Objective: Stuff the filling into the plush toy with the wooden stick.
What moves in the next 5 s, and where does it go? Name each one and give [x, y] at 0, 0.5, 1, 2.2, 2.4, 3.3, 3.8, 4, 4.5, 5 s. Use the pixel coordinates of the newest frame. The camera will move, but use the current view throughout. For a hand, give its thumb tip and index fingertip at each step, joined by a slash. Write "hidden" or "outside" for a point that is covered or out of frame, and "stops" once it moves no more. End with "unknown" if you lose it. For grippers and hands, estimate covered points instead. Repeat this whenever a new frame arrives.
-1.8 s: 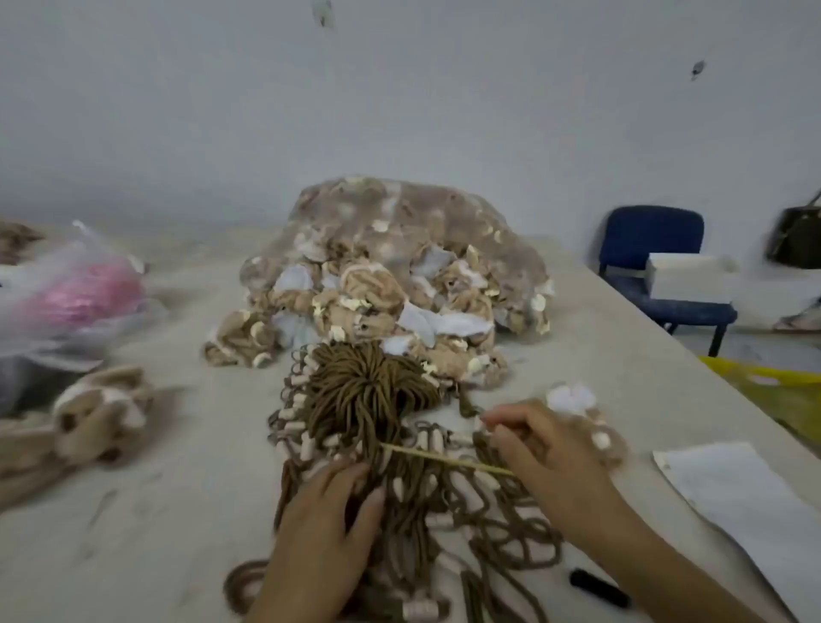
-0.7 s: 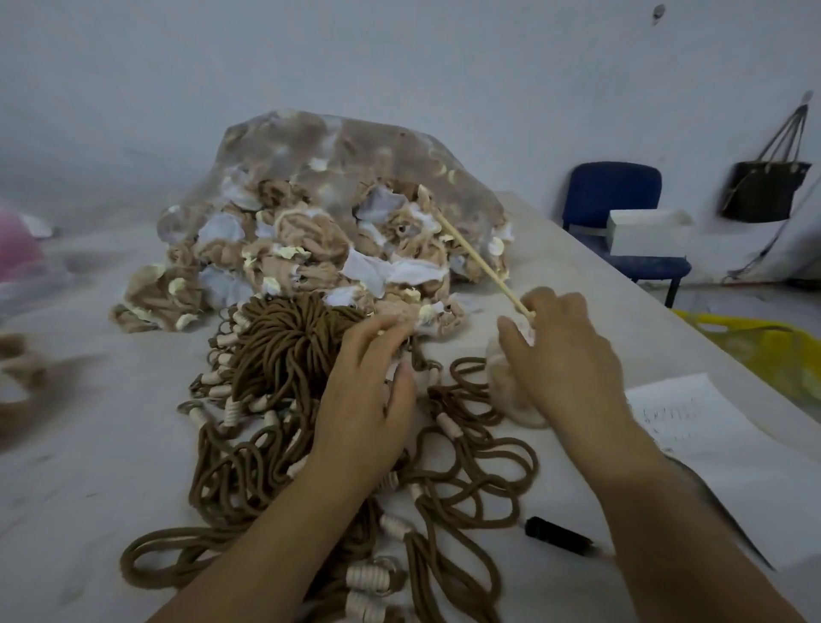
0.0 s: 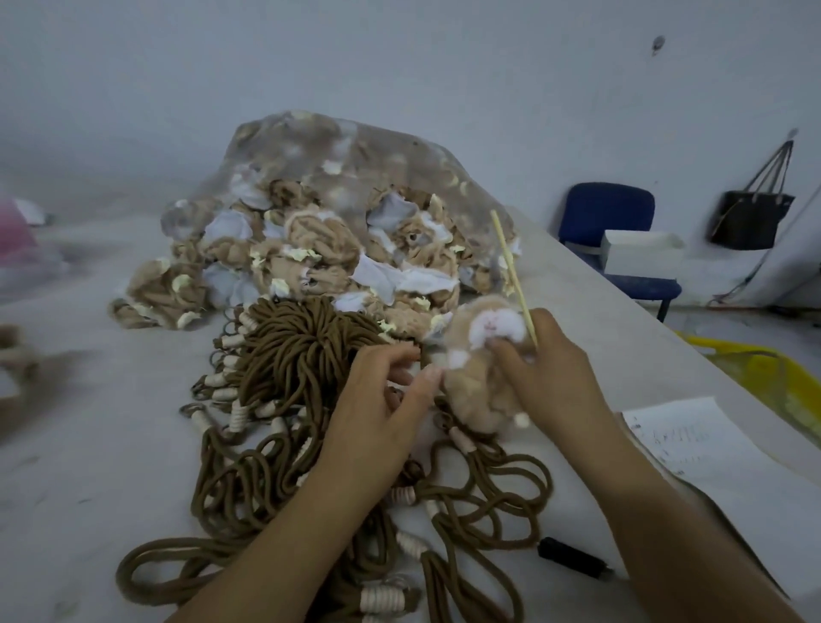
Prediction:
thin wooden stick: [516, 283] [424, 309] [512, 329] [424, 356] [424, 351] [479, 313] [489, 309] [490, 317] [475, 310] [448, 307]
tan and white plush toy: [482, 362] [395, 361] [447, 373] [380, 371] [388, 382] [424, 372] [424, 368] [422, 372] [421, 368] [387, 349]
left hand: [435, 370]/[429, 350] [380, 333]/[395, 329] [485, 416]/[456, 320] [356, 315]/[387, 317] [360, 317]/[394, 330] [424, 356]/[434, 375] [433, 382]/[421, 356] [413, 369]/[413, 353] [435, 371]/[417, 340] [350, 320]/[360, 336]
right hand: [489, 336]/[506, 331] [382, 397]/[408, 341] [465, 327]/[442, 335] [447, 369]/[447, 394] [446, 365]/[448, 392] [442, 353]/[448, 367] [455, 352]/[459, 362] [453, 354]/[462, 364] [444, 355]/[456, 367] [474, 342]/[457, 369]

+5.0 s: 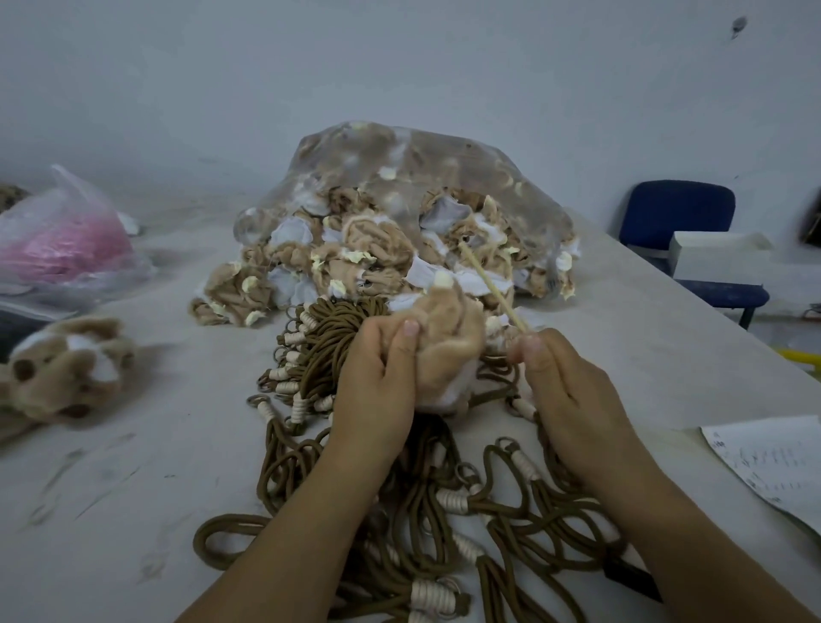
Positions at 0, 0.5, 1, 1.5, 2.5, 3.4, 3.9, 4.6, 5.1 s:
thin wooden stick: [505, 306] [481, 345] [483, 352] [477, 332] [482, 348] [522, 282] [533, 324] [542, 308] [514, 311]
tan and white plush toy: [443, 347] [424, 329] [425, 341] [450, 362] [429, 350] [468, 365] [474, 368] [472, 342] [475, 369]
left hand: [406, 318]/[416, 334] [389, 311]/[392, 326] [380, 316]/[390, 334] [443, 334]/[416, 349] [386, 313]/[411, 335] [438, 334]/[435, 328] [438, 338]/[432, 349] [464, 357]/[465, 359] [459, 363]/[463, 336]
right hand: [535, 341]/[514, 370] [510, 359]/[505, 379] [512, 366]/[506, 387] [511, 356]/[498, 367] [508, 355]/[517, 392] [480, 310]/[462, 322] [494, 323]/[483, 322] [505, 316]/[496, 331] [480, 331]/[482, 346]

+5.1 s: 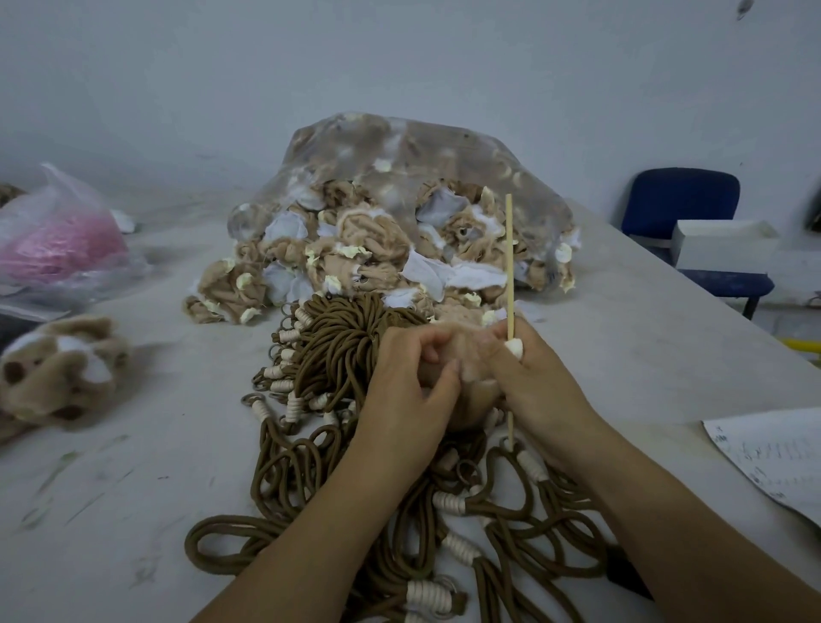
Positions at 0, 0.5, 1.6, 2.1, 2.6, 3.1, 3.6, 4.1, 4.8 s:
thin wooden stick: [511, 306] [453, 295] [462, 347] [481, 343] [465, 347] [491, 349] [468, 354] [478, 345] [482, 347]
tan and white plush toy: [471, 366] [445, 367] [435, 354] [433, 349] [449, 363] [438, 371] [444, 376] [438, 348] [448, 360]
left hand: [454, 360]/[458, 332] [405, 342]/[414, 343] [418, 324]/[412, 297] [419, 317]/[427, 315] [444, 330]/[464, 354] [425, 323]/[447, 360] [432, 324]/[442, 387] [391, 309]/[429, 303] [413, 322]/[434, 320]
right hand: [476, 327]/[478, 342] [468, 329]/[463, 351] [477, 356]/[496, 383] [490, 346]/[505, 372] [476, 354]/[500, 384] [495, 351]/[519, 373] [473, 355]/[484, 383] [487, 350]/[497, 379] [492, 353]/[507, 375]

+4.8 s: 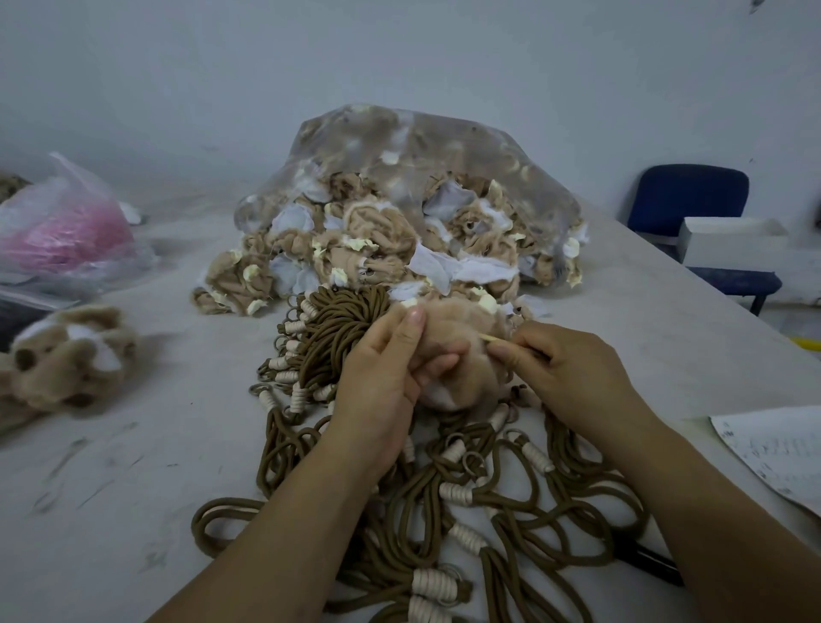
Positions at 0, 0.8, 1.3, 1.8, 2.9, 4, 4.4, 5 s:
tan and white plush toy: [457, 352] [460, 350] [467, 354] [465, 363] [459, 350] [458, 329] [455, 325] [464, 323]
left hand: [422, 313]/[442, 312] [437, 318]/[458, 327] [425, 314]/[452, 318] [437, 321]/[459, 340] [427, 316]/[459, 301] [422, 313]/[441, 289] [412, 308]/[433, 285] [414, 308]/[440, 299]

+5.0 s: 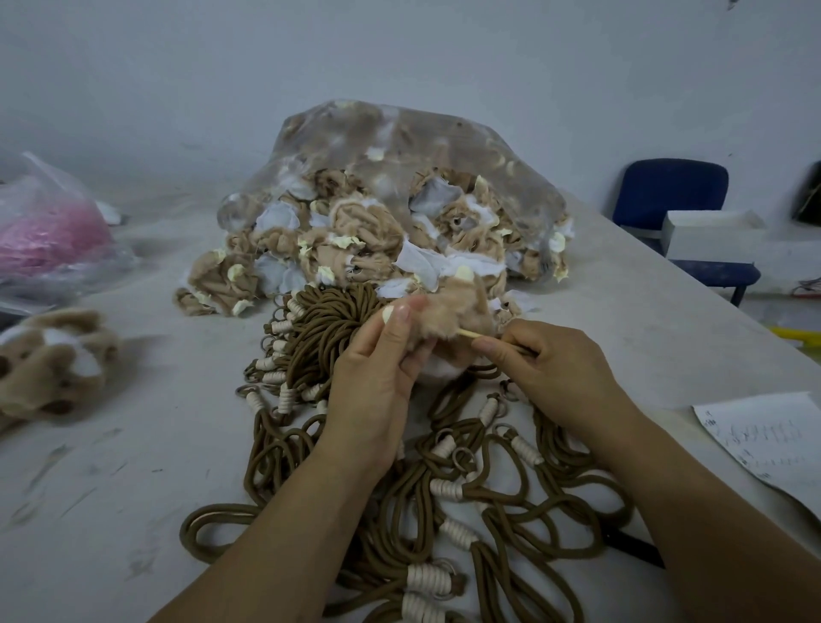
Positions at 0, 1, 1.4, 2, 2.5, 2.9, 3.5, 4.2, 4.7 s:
thin wooden stick: [472, 335] [468, 338] [522, 346] [489, 308] [463, 341] [453, 335] [458, 341] [452, 346] [467, 337]
tan and white plush toy: [452, 321] [458, 325] [459, 338] [454, 309] [435, 352] [422, 356] [418, 345] [422, 348] [422, 354]
left hand: [401, 307]/[428, 297] [408, 312]/[443, 305] [415, 316]/[448, 318] [446, 330]/[460, 304] [404, 300]/[401, 294] [386, 301]/[403, 305] [363, 296]/[374, 310] [372, 303]/[380, 313] [361, 299]/[373, 314]
right hand: [485, 340]/[508, 366] [477, 341]/[497, 371] [489, 341]/[520, 368] [508, 320]/[516, 354] [485, 346]/[517, 375] [480, 345]/[516, 376] [483, 349]/[533, 375] [465, 352]/[515, 381] [469, 343]/[511, 379]

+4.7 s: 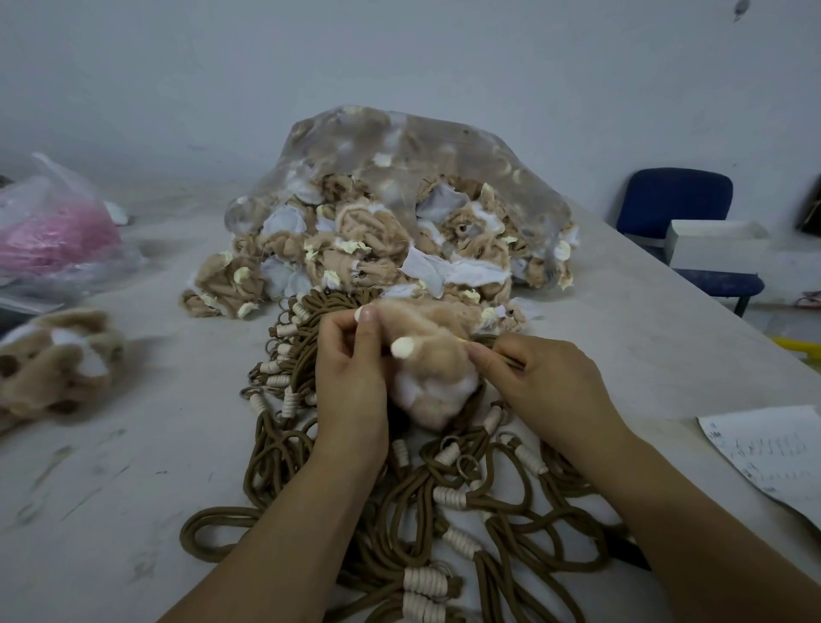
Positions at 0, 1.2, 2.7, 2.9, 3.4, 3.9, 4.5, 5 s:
tan and white plush toy: [427, 360] [449, 366] [481, 324] [481, 328] [478, 350] [477, 355] [481, 361] [457, 341]
left hand: [368, 304]/[380, 319] [418, 310]/[436, 303] [464, 330]/[444, 307] [454, 341]/[451, 330] [457, 337]/[438, 304] [454, 340]/[446, 298] [462, 345]/[466, 324] [430, 324]/[424, 302]
right hand: [474, 349]/[515, 386] [481, 355]/[512, 384] [519, 319]/[505, 327] [514, 321]/[499, 330] [508, 339]/[520, 357] [519, 338]/[523, 359] [508, 341]/[517, 361] [493, 331]/[496, 365]

